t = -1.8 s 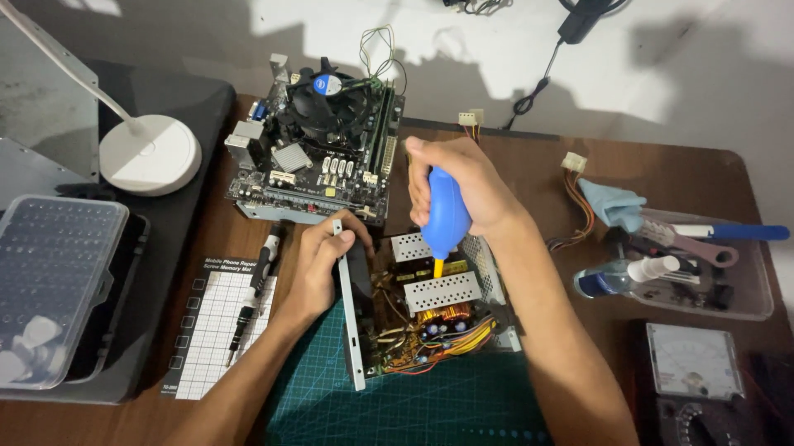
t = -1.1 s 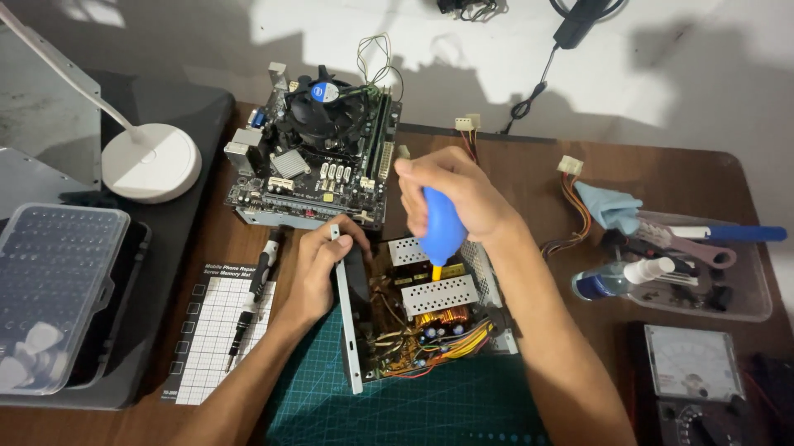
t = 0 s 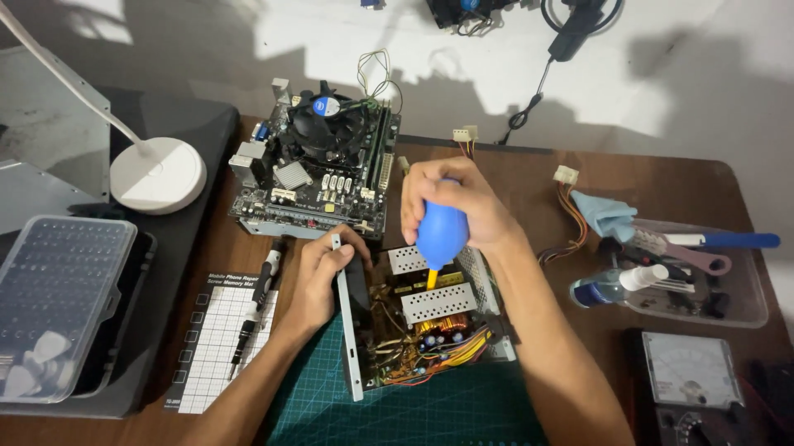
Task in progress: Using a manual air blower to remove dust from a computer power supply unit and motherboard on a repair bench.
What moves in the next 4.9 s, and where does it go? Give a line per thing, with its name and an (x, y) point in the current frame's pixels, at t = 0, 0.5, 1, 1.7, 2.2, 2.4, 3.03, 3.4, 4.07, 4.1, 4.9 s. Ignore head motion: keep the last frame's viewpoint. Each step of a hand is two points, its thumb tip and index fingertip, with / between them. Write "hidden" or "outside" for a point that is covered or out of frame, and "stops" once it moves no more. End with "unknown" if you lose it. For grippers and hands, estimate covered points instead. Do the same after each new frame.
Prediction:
blue rubber air blower with yellow nozzle: (442, 234) (435, 237) (436, 238) (447, 232) (448, 237) (439, 237) (439, 243) (433, 259) (444, 261) (443, 261) (432, 256)
right hand: (419, 187)/(424, 218) (418, 207)/(423, 226) (431, 202)/(421, 225) (459, 179)/(434, 220) (468, 178)/(439, 235) (477, 182)/(413, 236) (482, 195)/(413, 252) (480, 231)/(408, 279) (423, 237)/(437, 267) (421, 241)/(433, 268) (429, 244)/(411, 273)

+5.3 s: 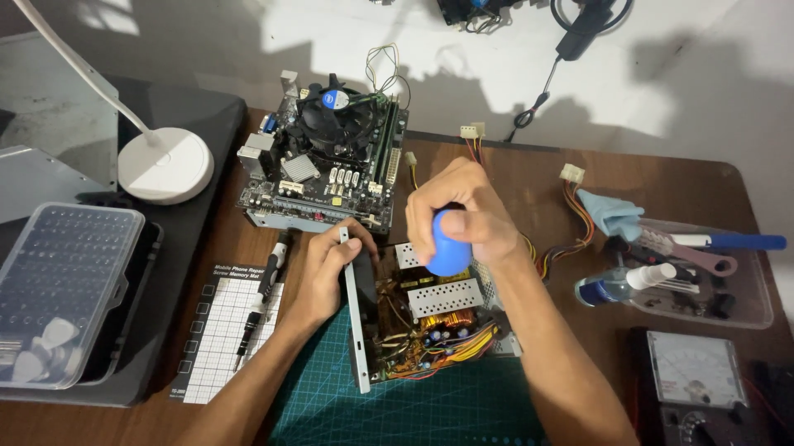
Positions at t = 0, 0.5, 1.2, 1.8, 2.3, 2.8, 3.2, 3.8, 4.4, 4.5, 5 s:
blue rubber air blower with yellow nozzle: (449, 245) (467, 230) (460, 229) (417, 232) (433, 234) (413, 222) (395, 231) (399, 224) (399, 229) (405, 230) (399, 227)
right hand: (427, 237)/(433, 257) (529, 135)/(478, 209) (525, 137)/(468, 206) (406, 186)/(391, 211) (419, 268)/(411, 198) (413, 262)/(392, 199) (396, 280)/(387, 202) (395, 271)/(384, 207) (389, 253)/(391, 219) (397, 245)/(398, 214) (392, 252)/(390, 212)

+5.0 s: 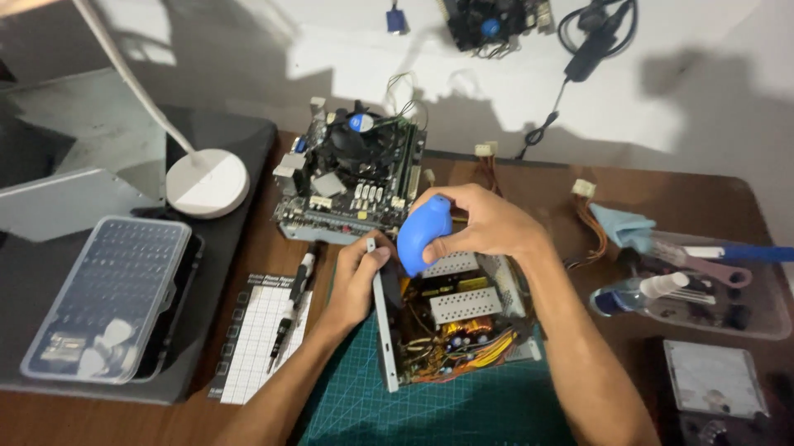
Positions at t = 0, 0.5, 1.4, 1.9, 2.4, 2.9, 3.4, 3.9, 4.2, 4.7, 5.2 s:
blue rubber air blower with yellow nozzle: (423, 237) (421, 250) (435, 242) (430, 244) (430, 241) (427, 240) (443, 228) (453, 226) (445, 227) stops
right hand: (417, 260)/(414, 223) (415, 275)/(412, 247) (409, 253)/(428, 240) (405, 257)/(423, 243) (405, 246)/(428, 239) (402, 254)/(410, 232) (422, 240)/(422, 212) (434, 242)/(428, 212) (418, 264)/(420, 225) (412, 246)/(418, 225) (417, 246)/(419, 223)

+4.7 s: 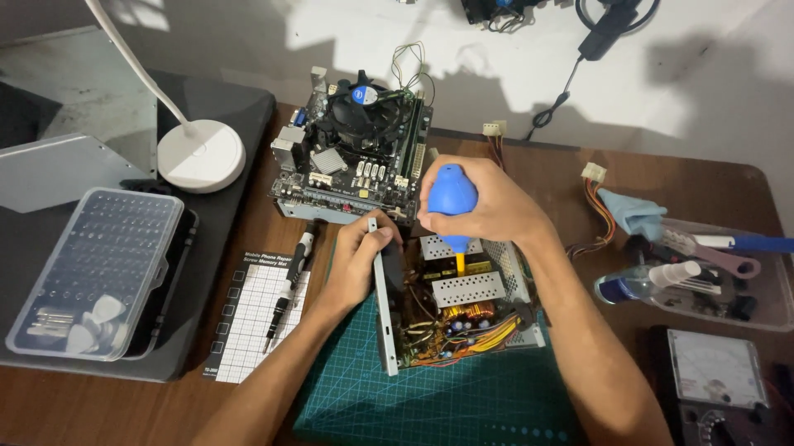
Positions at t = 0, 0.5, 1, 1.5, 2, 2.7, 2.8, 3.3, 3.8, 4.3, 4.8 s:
blue rubber air blower with yellow nozzle: (453, 208) (451, 211) (448, 218) (447, 220) (450, 217) (450, 219) (447, 219) (462, 205) (460, 201) (464, 190) (472, 202)
right hand: (415, 228)/(422, 206) (420, 228)/(423, 204) (422, 239)/(428, 220) (422, 244)/(433, 222) (424, 234)/(427, 217) (416, 237)/(426, 213) (415, 239)/(422, 215) (424, 213)/(426, 194) (420, 197)/(424, 183) (433, 171)/(436, 159) (435, 192)/(453, 186)

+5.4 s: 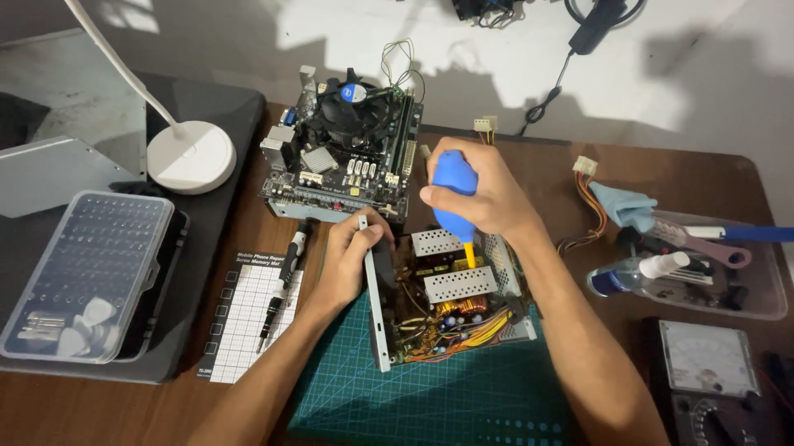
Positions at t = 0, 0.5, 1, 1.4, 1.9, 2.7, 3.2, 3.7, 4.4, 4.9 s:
blue rubber air blower with yellow nozzle: (455, 198) (447, 204) (448, 202) (457, 199) (465, 198) (467, 197) (476, 192) (476, 181) (458, 190) (474, 194)
right hand: (423, 191)/(428, 187) (417, 199)/(420, 191) (416, 196)/(423, 190) (425, 188)/(431, 188) (431, 194)/(438, 188) (433, 188)/(440, 188) (446, 175)/(458, 177) (442, 183)/(448, 177) (424, 186)/(445, 187) (438, 197)/(457, 194)

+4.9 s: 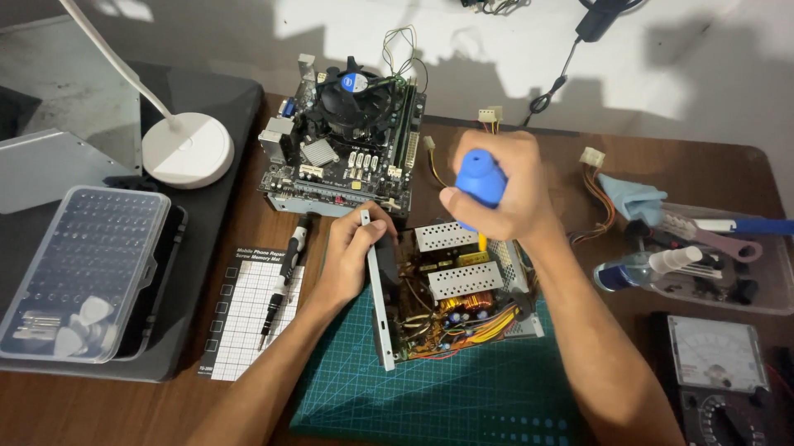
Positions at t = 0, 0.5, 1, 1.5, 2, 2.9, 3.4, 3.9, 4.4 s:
blue rubber air blower with yellow nozzle: (480, 188) (448, 200) (433, 205) (445, 211) (427, 210) stops
right hand: (442, 191)/(462, 188) (415, 201)/(421, 194) (406, 199)/(406, 196) (437, 262)/(427, 193) (417, 252)/(408, 192) (410, 240)/(409, 192) (404, 231)/(411, 193) (404, 228)/(410, 199) (407, 224)/(411, 190)

